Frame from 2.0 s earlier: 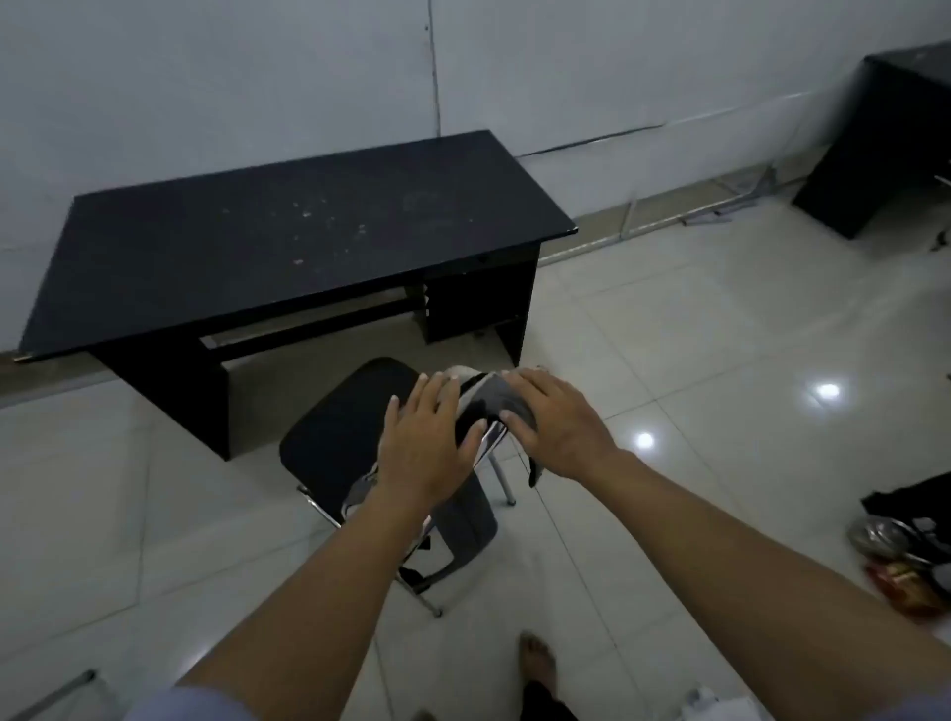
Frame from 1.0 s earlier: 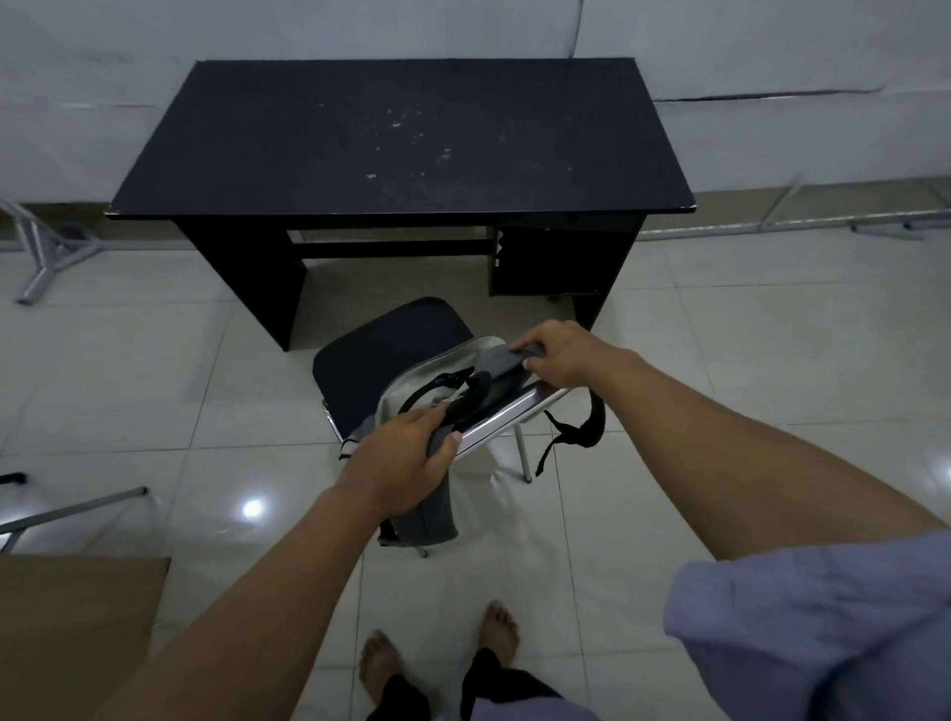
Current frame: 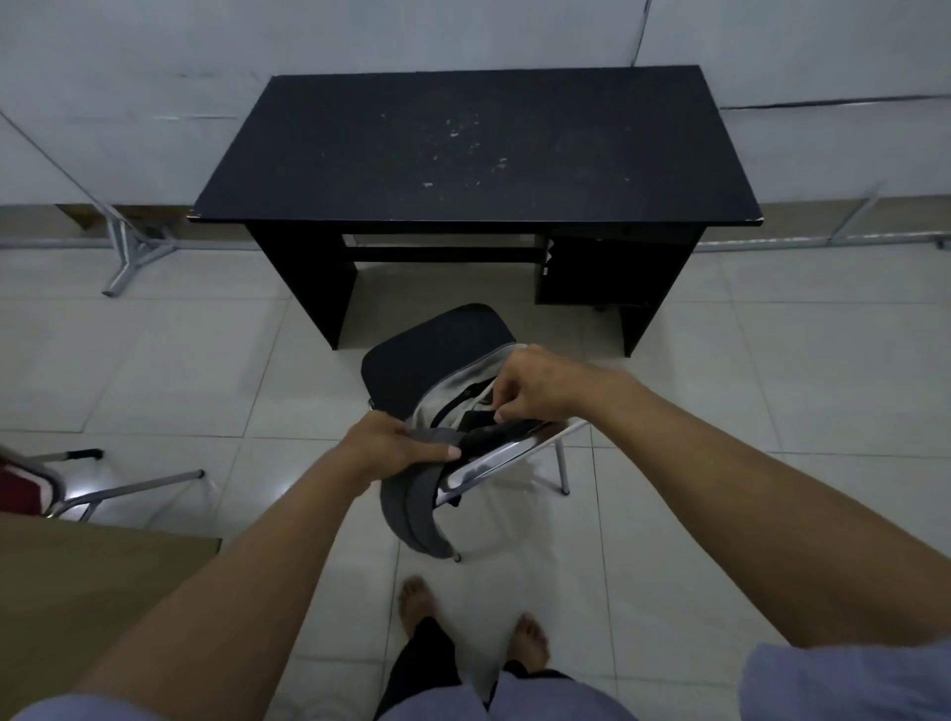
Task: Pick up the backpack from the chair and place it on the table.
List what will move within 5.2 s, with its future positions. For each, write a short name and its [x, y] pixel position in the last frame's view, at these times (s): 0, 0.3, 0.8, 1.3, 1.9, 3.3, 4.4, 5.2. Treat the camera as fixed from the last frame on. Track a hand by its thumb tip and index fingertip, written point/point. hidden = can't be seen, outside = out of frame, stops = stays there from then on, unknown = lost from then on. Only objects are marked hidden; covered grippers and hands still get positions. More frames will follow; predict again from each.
gray and white printed backpack: [449, 409] [450, 398] [466, 387] [471, 385] [468, 392] [473, 346] [695, 219] [776, 33]
left hand: [462, 455]/[426, 451] [423, 413]/[394, 396] [489, 373]/[443, 373] [491, 340]/[490, 371] [470, 359]/[466, 378] [490, 300]/[469, 316] [662, 85]/[658, 64] outside
right hand: [495, 413]/[495, 415] [481, 352]/[481, 354] [521, 315]/[524, 320] [544, 318]/[568, 332] [491, 355]/[552, 344] [523, 359]/[572, 318] [872, 203]/outside outside

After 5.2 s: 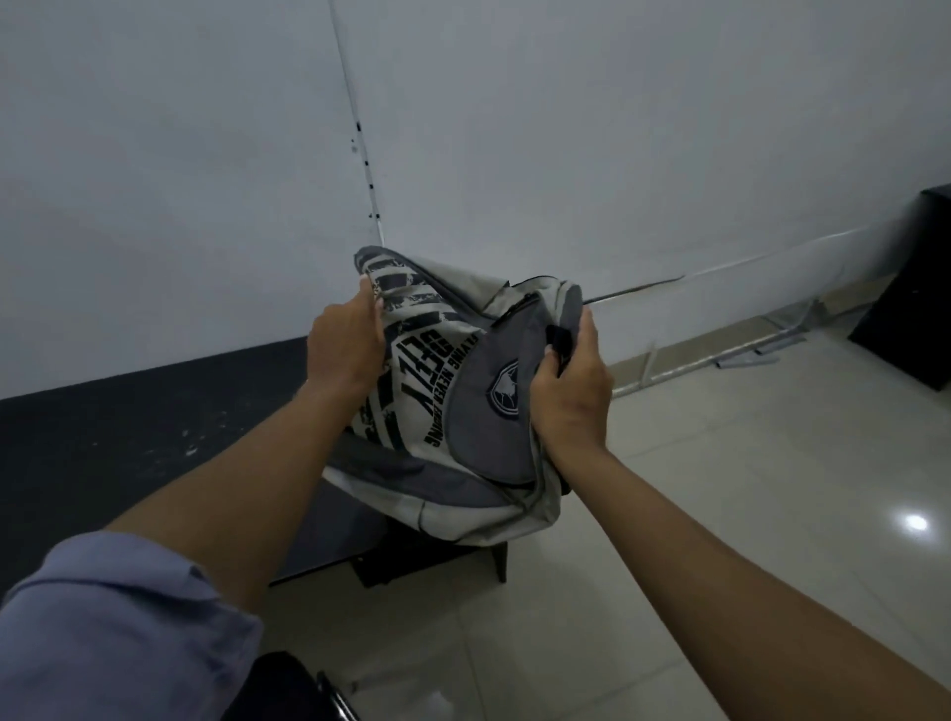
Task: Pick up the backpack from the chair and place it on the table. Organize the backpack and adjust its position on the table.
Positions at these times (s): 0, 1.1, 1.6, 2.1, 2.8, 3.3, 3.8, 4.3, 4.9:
gray and white printed backpack: [453, 398] [393, 337] [394, 334] [393, 334] [391, 345] [391, 333] [380, 337] [388, 337] [390, 341]
left hand: [372, 297]/[363, 275] [393, 283]/[400, 269] [372, 297]/[365, 285] [279, 351]/[270, 361] [301, 382]/[298, 390] [328, 325]/[329, 329] [298, 313]/[309, 330] [365, 295]/[354, 298] [443, 286]/[418, 276]
right hand: [555, 349]/[591, 303] [444, 355]/[475, 339] [429, 355]/[449, 328] [334, 351]/[345, 330] [340, 365]/[341, 354] [341, 335]/[337, 308] [317, 343]/[331, 327] [405, 310]/[406, 303] [476, 301]/[478, 308]

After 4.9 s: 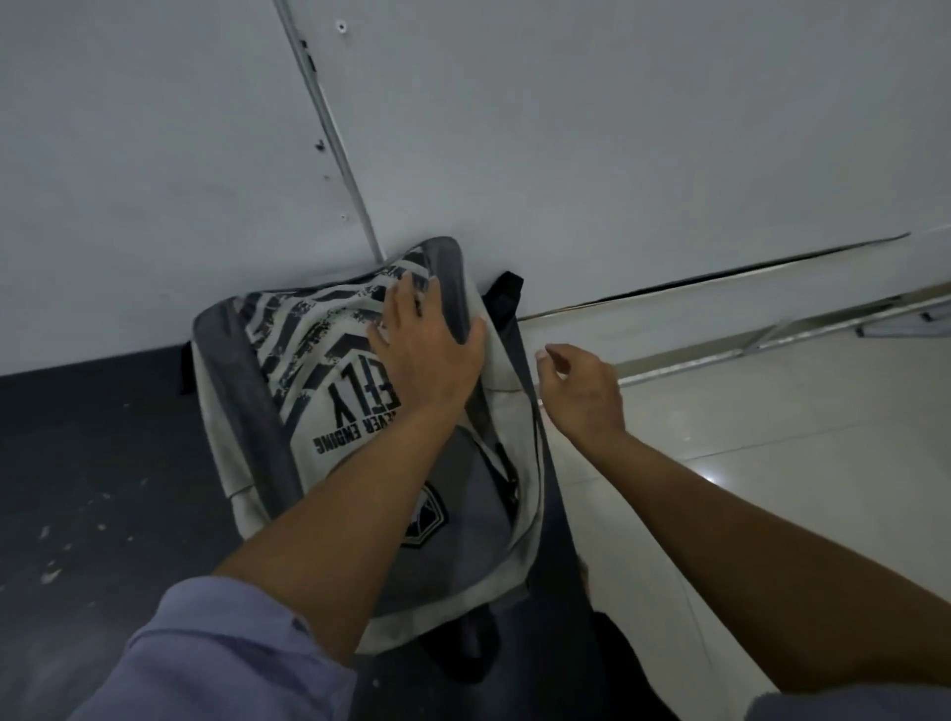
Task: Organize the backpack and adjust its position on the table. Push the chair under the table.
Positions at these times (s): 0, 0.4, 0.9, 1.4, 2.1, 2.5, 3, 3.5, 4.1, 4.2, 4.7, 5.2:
gray and white printed backpack: [364, 439] [367, 452] [369, 459] [376, 454] [386, 430] [398, 422] [383, 426] [369, 442] [377, 447] stops
left hand: [480, 316]/[431, 280] [482, 285]/[416, 253] [431, 286]/[406, 258] [468, 282]/[429, 251] [379, 427]/[355, 402] [353, 529]/[319, 515] [278, 515]/[278, 517] [283, 541]/[273, 515] outside outside outside unknown
right hand: [543, 351]/[544, 352] [501, 288]/[519, 300] [484, 305]/[495, 305] [478, 268]/[466, 298] [460, 388]/[484, 349] [439, 498]/[479, 448] [461, 481]/[462, 452] [440, 522]/[444, 482] outside outside outside unknown

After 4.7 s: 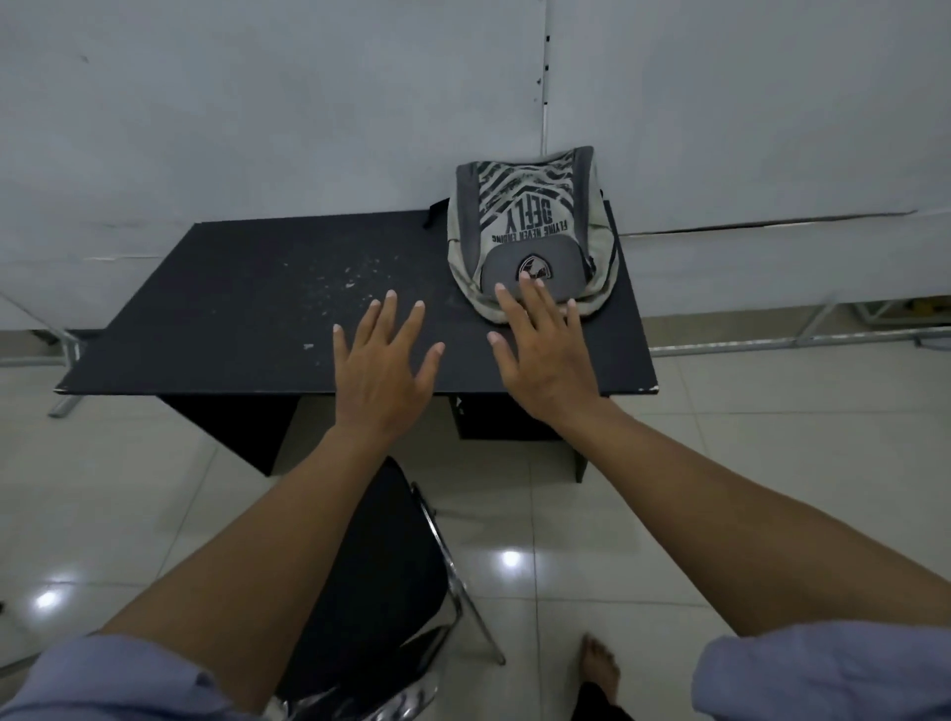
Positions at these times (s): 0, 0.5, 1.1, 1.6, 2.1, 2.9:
black chair with chrome frame: [379, 595] [379, 595] [379, 595] [379, 595] [379, 595] [371, 453]
left hand: [436, 345]/[413, 302] [298, 560]/[285, 501] outside outside [172, 719]/[190, 683] [166, 522]/[182, 502]
right hand: [495, 335]/[505, 287] [370, 545]/[384, 478] outside/[291, 705] outside/[338, 719] [295, 671]/[294, 666] [249, 518]/[253, 509]

